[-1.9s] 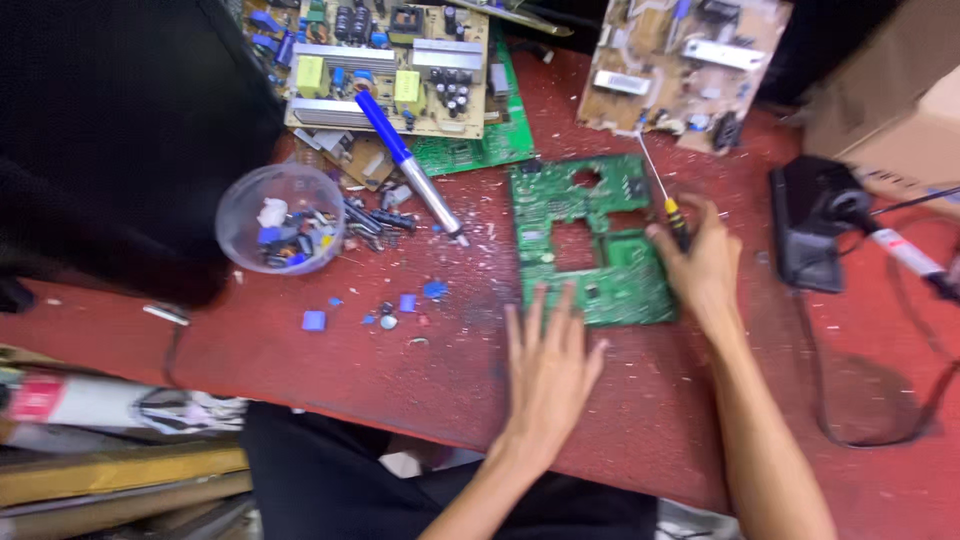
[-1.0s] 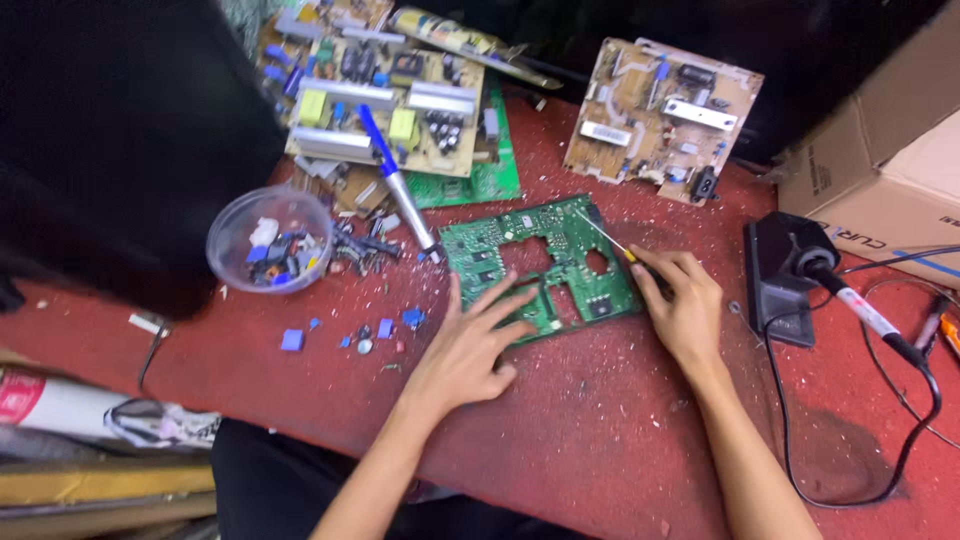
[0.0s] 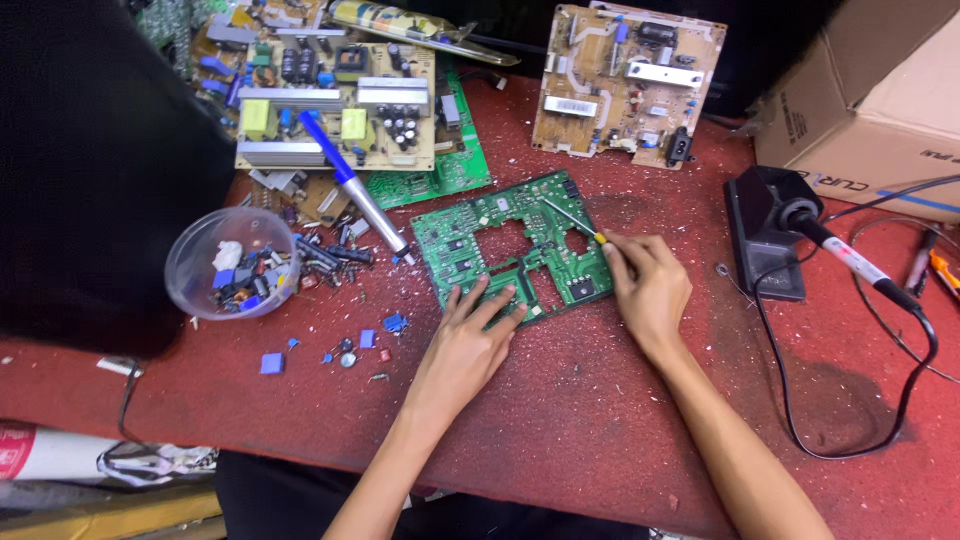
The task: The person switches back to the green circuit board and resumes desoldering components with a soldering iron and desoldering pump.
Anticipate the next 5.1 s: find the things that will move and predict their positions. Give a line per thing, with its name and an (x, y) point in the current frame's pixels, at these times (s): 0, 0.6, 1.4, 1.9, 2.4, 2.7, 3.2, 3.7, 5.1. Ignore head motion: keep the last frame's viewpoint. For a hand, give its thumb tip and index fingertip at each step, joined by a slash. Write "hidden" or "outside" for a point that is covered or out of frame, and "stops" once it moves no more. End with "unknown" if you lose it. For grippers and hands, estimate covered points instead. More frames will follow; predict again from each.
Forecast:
green and brown circuit board with cutouts: (511, 252) (521, 250) (521, 250) (521, 250) (521, 250) (521, 250) (521, 250) (522, 251) (548, 323)
yellow and black screwdriver: (600, 239) (640, 223) (623, 225) (602, 234) (607, 231) (605, 230) (630, 218) (613, 243) (681, 210)
left hand: (512, 334)/(529, 311) (512, 331)/(528, 311) (513, 330)/(530, 308) (513, 331)/(530, 309) (514, 329)/(532, 309) (515, 329)/(532, 307) (515, 330)/(530, 308) (479, 315)/(426, 282) (489, 354)/(510, 348)
right hand: (607, 247)/(604, 239) (651, 232)/(646, 222) (628, 236)/(628, 236) (614, 248)/(608, 242) (620, 244)/(613, 239) (621, 241)/(609, 239) (635, 235)/(638, 216) (610, 270)/(618, 250) (691, 228)/(690, 216)

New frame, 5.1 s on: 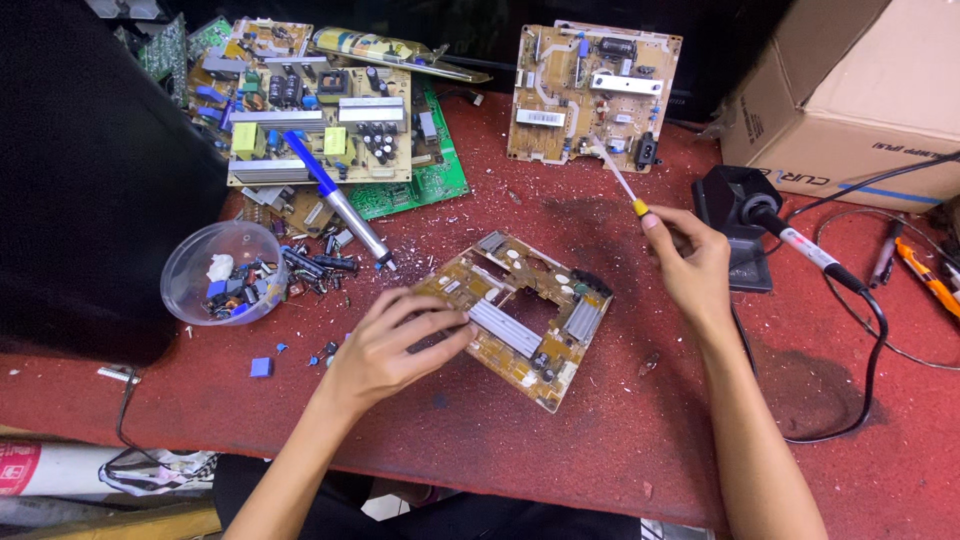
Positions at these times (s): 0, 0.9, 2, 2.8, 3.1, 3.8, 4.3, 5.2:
green and brown circuit board with cutouts: (514, 315) (506, 325) (507, 306) (505, 303) (504, 295) (502, 286) (492, 277) (494, 277)
yellow and black screwdriver: (639, 207) (573, 263) (582, 238) (557, 249) (583, 216) (610, 205) (600, 214) (565, 205)
left hand: (456, 343)/(475, 337) (450, 369)/(461, 360) (455, 353)/(468, 343) (456, 355)/(465, 343) (451, 350)/(463, 337) (453, 350)/(465, 335) (434, 328)/(444, 314) (548, 298)/(525, 237)
right hand: (649, 224)/(647, 213) (578, 292)/(589, 275) (582, 271)/(593, 258) (578, 275)/(580, 258) (573, 252)/(579, 240) (574, 240)/(574, 232) (603, 233)/(619, 214) (574, 233)/(575, 231)

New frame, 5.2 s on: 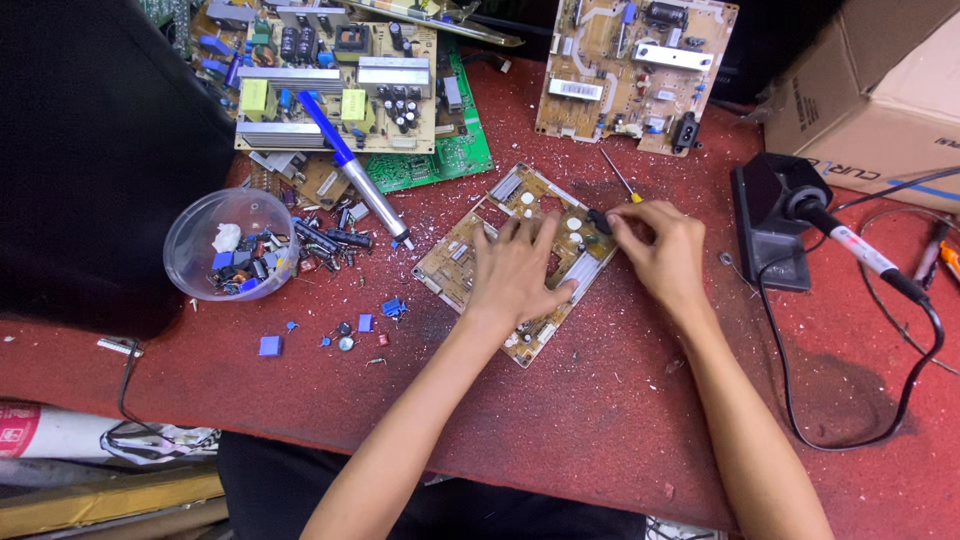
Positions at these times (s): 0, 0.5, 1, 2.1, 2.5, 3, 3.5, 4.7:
green and brown circuit board with cutouts: (519, 262) (517, 263) (517, 263) (516, 266) (531, 263) (500, 276) (500, 276) (506, 260)
left hand: (576, 288)/(554, 221) (574, 287)/(551, 214) (572, 292)/(546, 213) (475, 215)/(463, 193) (495, 233)/(487, 212) (481, 256)/(469, 234) (473, 237)/(463, 222) (471, 218)/(456, 203)
right hand: (608, 219)/(609, 217) (588, 241)/(584, 237) (588, 213)/(585, 203) (583, 204)/(594, 200) (584, 201)/(596, 199) (438, 201)/(432, 185) (676, 230)/(671, 217) (572, 300)/(580, 245)

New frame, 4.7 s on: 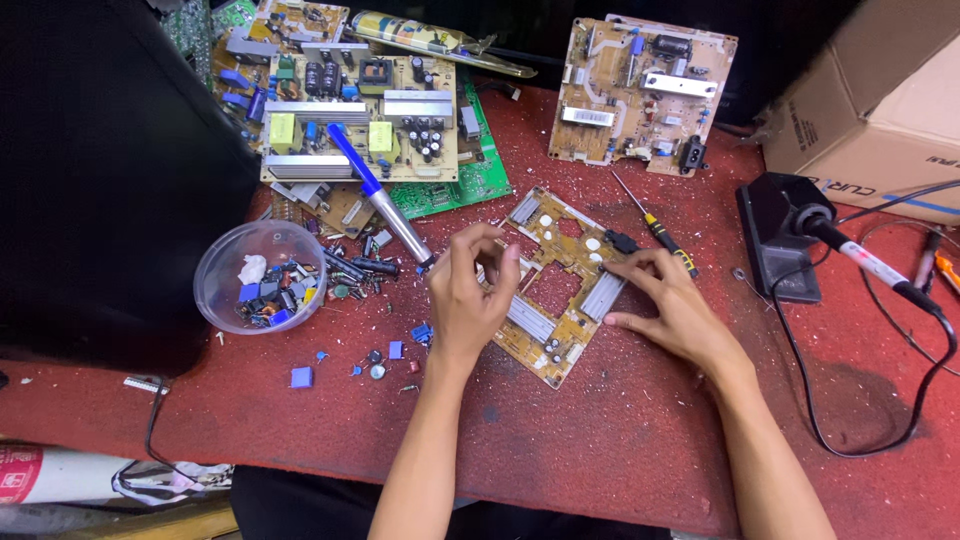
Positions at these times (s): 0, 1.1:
green and brown circuit board with cutouts: (546, 285) (574, 256)
left hand: (512, 246)/(497, 232) (622, 326)/(607, 254)
right hand: (602, 320)/(606, 266) (711, 249)/(685, 232)

